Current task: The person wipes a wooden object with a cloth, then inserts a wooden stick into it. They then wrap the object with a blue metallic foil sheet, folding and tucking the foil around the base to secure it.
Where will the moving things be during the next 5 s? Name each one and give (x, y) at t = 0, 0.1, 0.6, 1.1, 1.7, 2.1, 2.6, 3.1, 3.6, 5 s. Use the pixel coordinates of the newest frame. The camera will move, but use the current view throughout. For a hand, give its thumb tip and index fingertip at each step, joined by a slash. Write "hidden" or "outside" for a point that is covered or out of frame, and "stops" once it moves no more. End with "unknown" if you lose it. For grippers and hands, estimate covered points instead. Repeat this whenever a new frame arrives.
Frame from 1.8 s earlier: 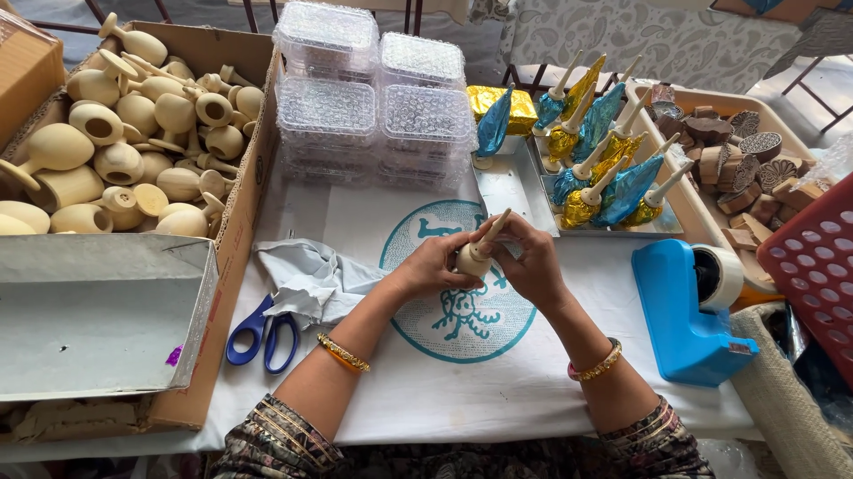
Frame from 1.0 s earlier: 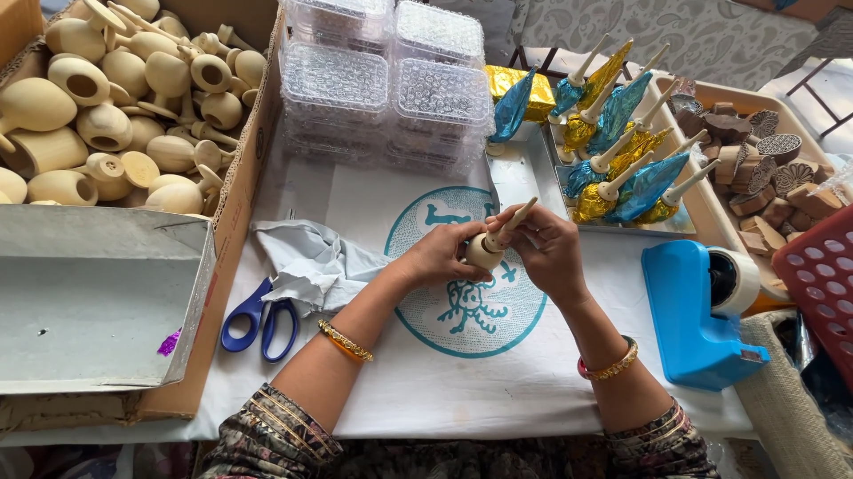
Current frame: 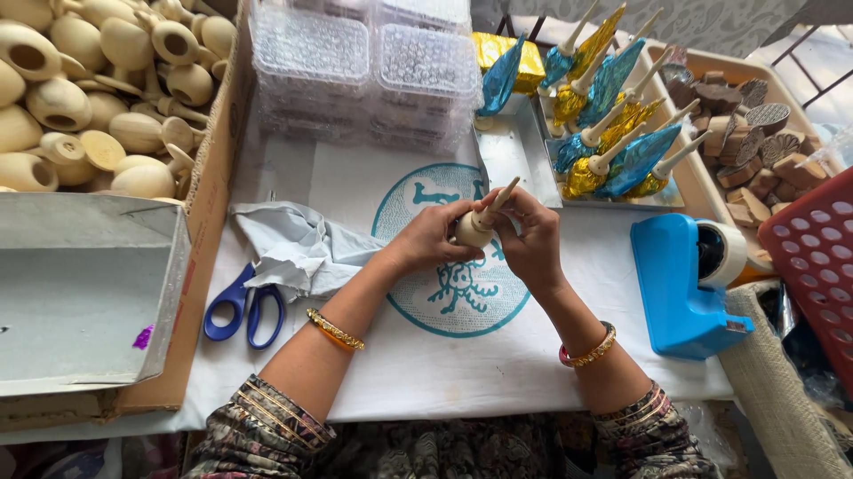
round wooden vase body: (472, 230) (474, 231) (451, 226) (440, 232) (442, 229) (440, 237) (443, 237) (443, 236) (455, 202) (461, 219)
tapered wooden stick: (498, 201) (501, 202) (487, 225) (469, 234) (466, 231) (462, 240) (466, 239) (465, 240) (474, 155) (478, 181)
left hand: (483, 260)/(486, 213) (485, 260)/(486, 216) (470, 255)/(463, 228) (436, 253)/(444, 227) (432, 235)/(439, 213) (425, 251)/(437, 230) (428, 249)/(440, 226) (424, 247)/(436, 226) (475, 224)/(468, 192) (442, 191)/(446, 160)
right hand: (486, 212)/(484, 202) (489, 213)/(488, 199) (486, 225)/(486, 209) (465, 240)/(476, 232) (473, 231)/(472, 216) (462, 248)/(468, 238) (467, 245)/(472, 237) (466, 243)/(472, 241) (495, 212)/(526, 174) (472, 235)/(510, 178)

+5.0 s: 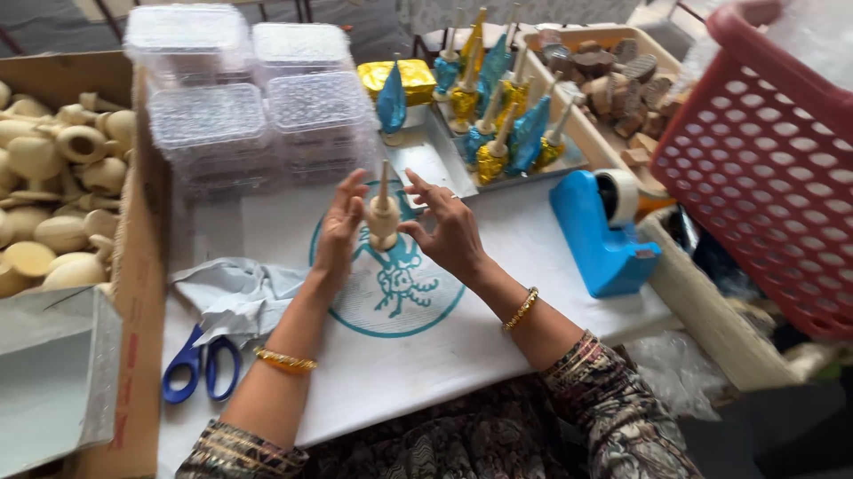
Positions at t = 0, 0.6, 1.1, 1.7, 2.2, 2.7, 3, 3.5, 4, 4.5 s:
blue and silver foil sheet: hidden hidden (696, 234) (708, 240) (728, 254) (775, 253) (784, 255) (786, 250) (407, 243) (404, 217)
left hand: (358, 199)/(360, 171) (401, 206)/(375, 168) (401, 208)/(380, 178) (401, 215)/(391, 185) (400, 212)/(386, 182) (395, 206)/(380, 180) (394, 205)/(378, 178) (385, 205)/(373, 178) (337, 210)/(375, 183) (371, 234)/(374, 225)
right hand: (397, 230)/(412, 170) (718, 256)/(721, 249) (699, 255)/(705, 256) (706, 259)/(722, 267) (721, 271)/(750, 290) (788, 273)/(791, 295) (806, 286)/(806, 299) (771, 297)/(766, 303) (377, 290)/(385, 283) (426, 230)/(436, 207)

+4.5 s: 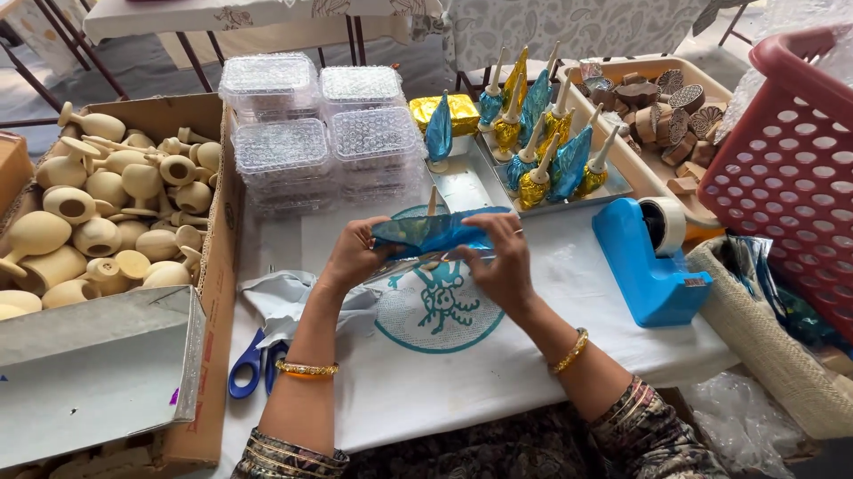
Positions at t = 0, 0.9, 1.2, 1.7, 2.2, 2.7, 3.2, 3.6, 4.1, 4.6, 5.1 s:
blue and silver foil sheet: (437, 234) (426, 233) (432, 238) (444, 237) (452, 240) (439, 242) (443, 264) (435, 252) (441, 262) (447, 235) (424, 242)
scrap of clear tape: hidden (501, 235) (507, 231) (534, 226) (563, 221) outside hidden hidden hidden hidden hidden
left hand: (406, 250)/(409, 242) (401, 246)/(402, 235) (404, 250)/(409, 237) (401, 257)/(409, 241) (398, 271)/(419, 259) (392, 270)/(417, 259) (386, 273)/(406, 255) (384, 273)/(403, 260) (385, 271)/(397, 252) (418, 255)/(424, 240) (420, 256)/(418, 245)
right hand: (457, 248)/(467, 225) (580, 252)/(572, 243) (511, 244)/(496, 230) (512, 247)/(515, 243) (547, 217)/(564, 213) outside outside outside outside (476, 272)/(475, 256) (449, 246)/(450, 239)

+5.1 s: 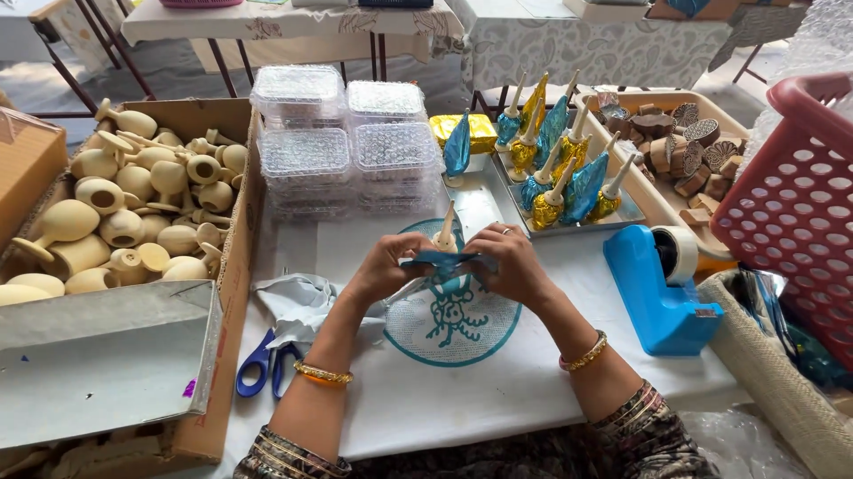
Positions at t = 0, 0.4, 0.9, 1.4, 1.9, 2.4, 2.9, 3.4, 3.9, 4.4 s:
blue and silver foil sheet: (443, 259) (449, 243) (441, 249) (459, 250) (447, 257) (453, 252) (453, 237) (457, 234) (470, 235) (468, 229)
left hand: (438, 273)/(436, 262) (417, 252)/(419, 236) (425, 245)/(418, 207) (433, 247)/(431, 243) (419, 233)/(423, 226) (424, 236)/(427, 228) (417, 206)/(418, 206) (416, 194)/(416, 191) (454, 222)/(457, 212) (443, 211)/(443, 196)
right hand: (467, 265)/(468, 258) (482, 246)/(477, 244) (474, 252)/(471, 245) (471, 249)/(478, 231) (441, 287)/(442, 284) (441, 290)/(452, 276) (446, 296)/(445, 284) (445, 293)/(440, 280) (446, 293)/(441, 281) (467, 256)/(469, 248)

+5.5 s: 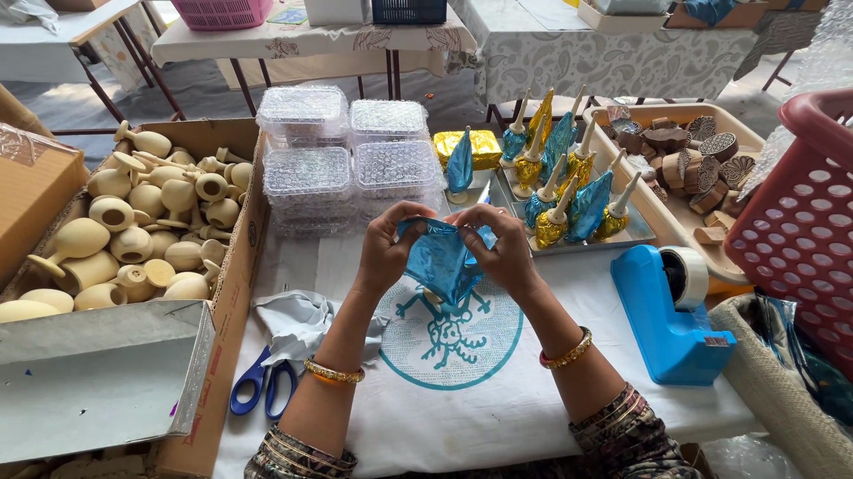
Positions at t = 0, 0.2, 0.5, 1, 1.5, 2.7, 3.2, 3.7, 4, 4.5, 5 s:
blue and silver foil sheet: (444, 257) (446, 257) (448, 259) (450, 260) (452, 261) (453, 254) (457, 248) (460, 239) (450, 239) (434, 206) (425, 227)
left hand: (425, 226)/(433, 217) (426, 224)/(431, 217) (423, 217)/(421, 215) (442, 227)/(430, 216) (456, 237)/(443, 210) (450, 283)/(451, 250) (450, 282)/(442, 232) (448, 285)/(444, 234) (442, 290)/(443, 232) (433, 263)/(424, 224) (424, 266)/(424, 215)
right hand: (460, 229)/(457, 226) (459, 228)/(456, 225) (457, 227)/(455, 223) (455, 230)/(456, 225) (453, 230)/(455, 221) (449, 230)/(456, 221) (467, 228)/(482, 211) (464, 278)/(463, 272) (459, 273)/(459, 256) (452, 253)/(462, 222) (442, 264)/(454, 213)

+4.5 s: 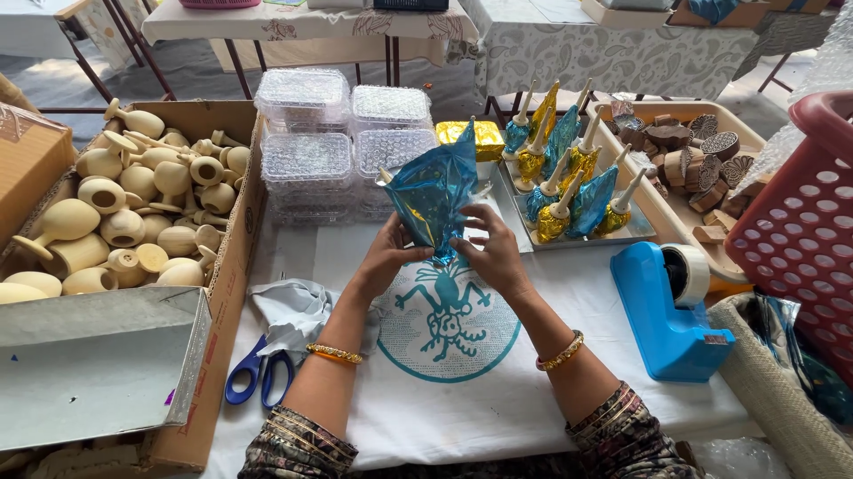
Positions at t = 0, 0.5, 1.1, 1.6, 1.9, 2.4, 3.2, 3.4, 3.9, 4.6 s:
blue and silver foil sheet: (433, 196) (424, 216) (427, 289) (430, 285) (420, 284) (395, 252) (403, 258) (383, 256) (392, 265) (388, 281)
left hand: (430, 254)/(422, 213) (422, 256)/(423, 205) (434, 283)/(436, 226) (430, 259)/(428, 263) (412, 269)/(403, 266) (363, 242)/(359, 240) (393, 211)/(395, 210) (315, 195)/(315, 192) (444, 287)/(428, 203) (424, 263)/(428, 258)
right hand: (450, 244)/(461, 213) (441, 254)/(453, 203) (435, 277)/(430, 260) (438, 282)/(435, 262) (437, 283)/(438, 267) (438, 282)/(438, 265) (439, 282)/(440, 269) (439, 282)/(438, 270) (438, 282)/(440, 271) (439, 293)/(431, 260)

